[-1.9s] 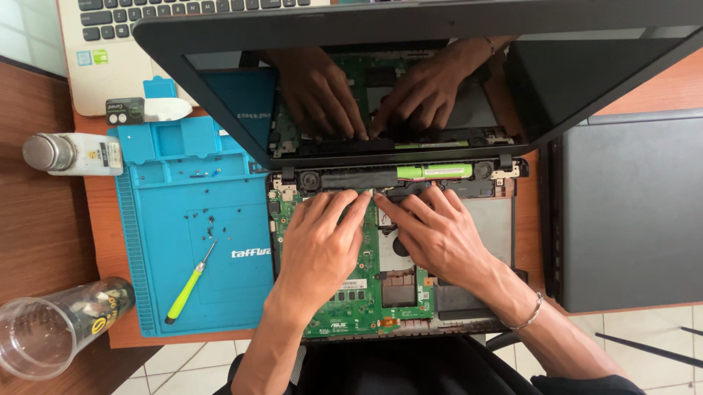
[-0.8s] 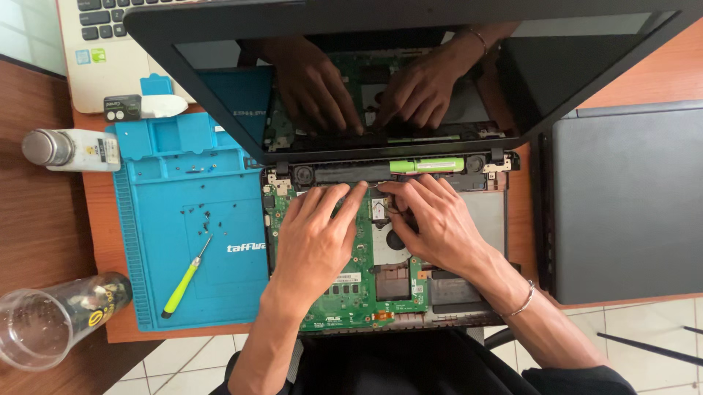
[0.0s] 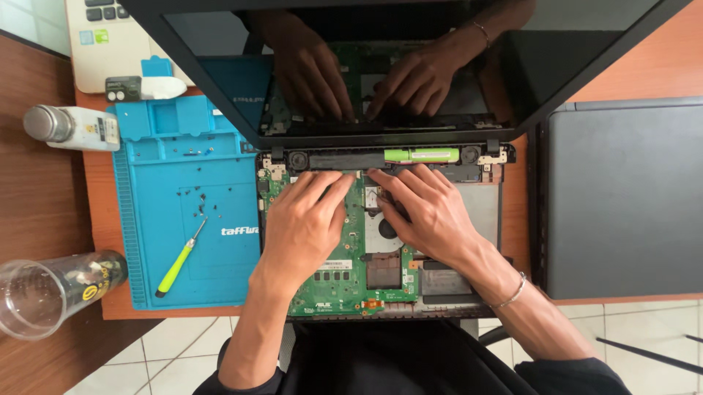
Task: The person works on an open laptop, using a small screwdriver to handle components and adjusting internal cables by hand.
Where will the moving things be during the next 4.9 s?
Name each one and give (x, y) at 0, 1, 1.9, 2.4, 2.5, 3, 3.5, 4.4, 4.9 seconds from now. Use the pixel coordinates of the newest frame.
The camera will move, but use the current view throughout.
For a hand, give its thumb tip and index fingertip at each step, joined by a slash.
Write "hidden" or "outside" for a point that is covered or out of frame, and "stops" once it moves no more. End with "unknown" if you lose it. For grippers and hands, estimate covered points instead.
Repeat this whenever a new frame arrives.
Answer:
right hand: (381, 199)/(375, 171) (385, 202)/(368, 177) (385, 207)/(362, 174) (381, 197)/(363, 167) (382, 198)/(363, 169) (382, 200)/(362, 169) (385, 206)/(361, 174) (381, 201)/(359, 169) (382, 202)/(360, 167)

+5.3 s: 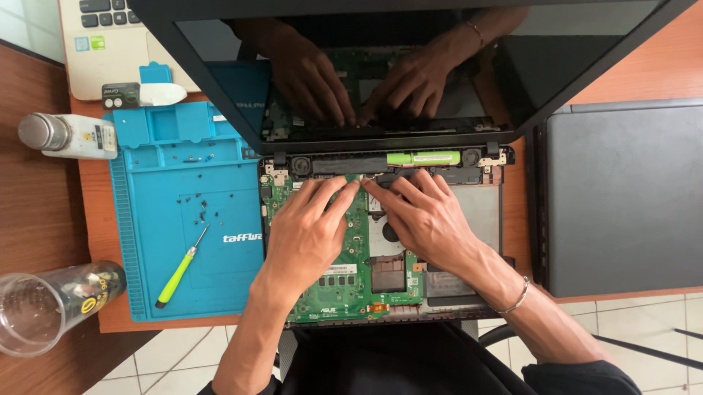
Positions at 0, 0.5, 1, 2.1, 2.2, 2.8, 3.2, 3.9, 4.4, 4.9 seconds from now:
left hand: (338, 213)/(354, 184) (339, 214)/(354, 184) (338, 215)/(352, 186) (336, 213)/(352, 186) (336, 214)/(353, 188) (334, 215)/(349, 189) (349, 218)/(362, 197) (376, 226)/(378, 197) (380, 222)/(375, 196) (382, 224)/(370, 199)
right hand: (390, 212)/(366, 178) (387, 207)/(365, 175) (388, 207)/(367, 173) (388, 210)/(365, 180) (387, 210)/(366, 178) (396, 210)/(399, 198) stops

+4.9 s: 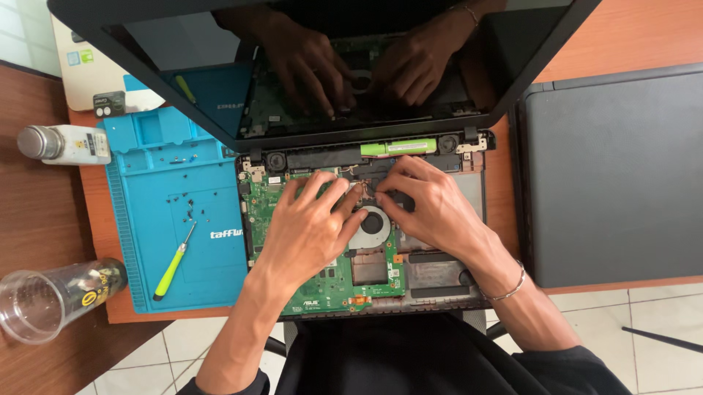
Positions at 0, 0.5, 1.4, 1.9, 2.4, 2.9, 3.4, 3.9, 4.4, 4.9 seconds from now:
left hand: (364, 216)/(353, 191) (366, 215)/(352, 194) (349, 209)/(350, 195) (350, 211)/(351, 196) (355, 212)/(352, 197) (360, 212)/(352, 193) (351, 214)/(351, 194) (350, 213)/(350, 193) (359, 215)/(347, 200) (366, 215)/(341, 209)

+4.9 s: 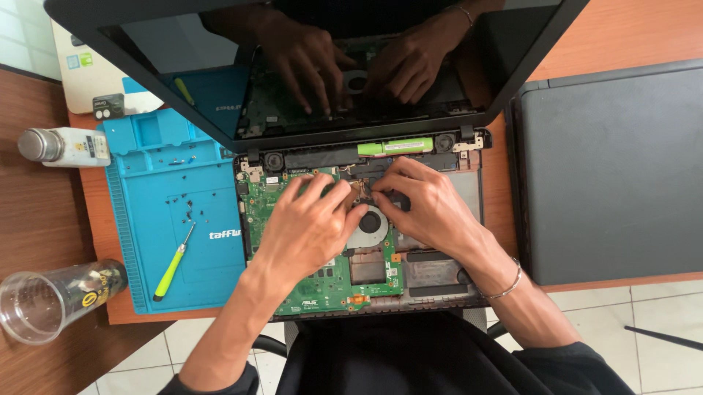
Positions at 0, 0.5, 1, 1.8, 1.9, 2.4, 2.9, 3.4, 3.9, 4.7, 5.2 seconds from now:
left hand: (364, 213)/(339, 207) (358, 211)/(345, 196) (355, 210)/(345, 194) (355, 216)/(341, 198) (359, 218)/(339, 203) (367, 216)/(334, 219) (366, 216)/(335, 216) (349, 209)/(349, 192) (343, 208)/(346, 190) (342, 209)/(347, 192) (352, 217)/(354, 194)

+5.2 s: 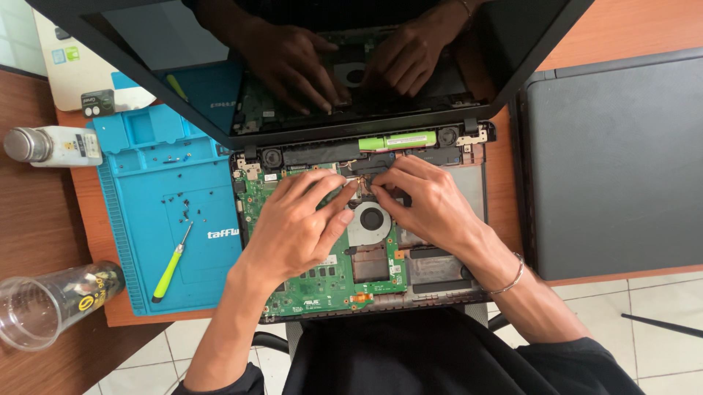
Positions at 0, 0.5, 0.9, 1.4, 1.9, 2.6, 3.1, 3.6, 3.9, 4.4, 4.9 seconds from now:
thin black antenna wire: (368, 184) (369, 186) (369, 188) (370, 186) (369, 188) (391, 172) (397, 172) (409, 171) stops
left hand: (350, 215)/(352, 191) (358, 217)/(351, 191) (367, 218)/(352, 193) (371, 216)/(343, 202) (362, 216)/(352, 186) (372, 213)/(369, 191) (377, 197)/(375, 188) (372, 195)/(377, 180) stops
right hand: (377, 189)/(377, 182) (378, 191)/(379, 183) (378, 192)/(380, 183) (379, 192)/(379, 183) (382, 196)/(374, 184) (406, 172)/(404, 163) (412, 177)/(412, 167) (446, 172)/(446, 157) (457, 184)/(450, 161) (450, 200)/(439, 170) (451, 204)/(440, 169)

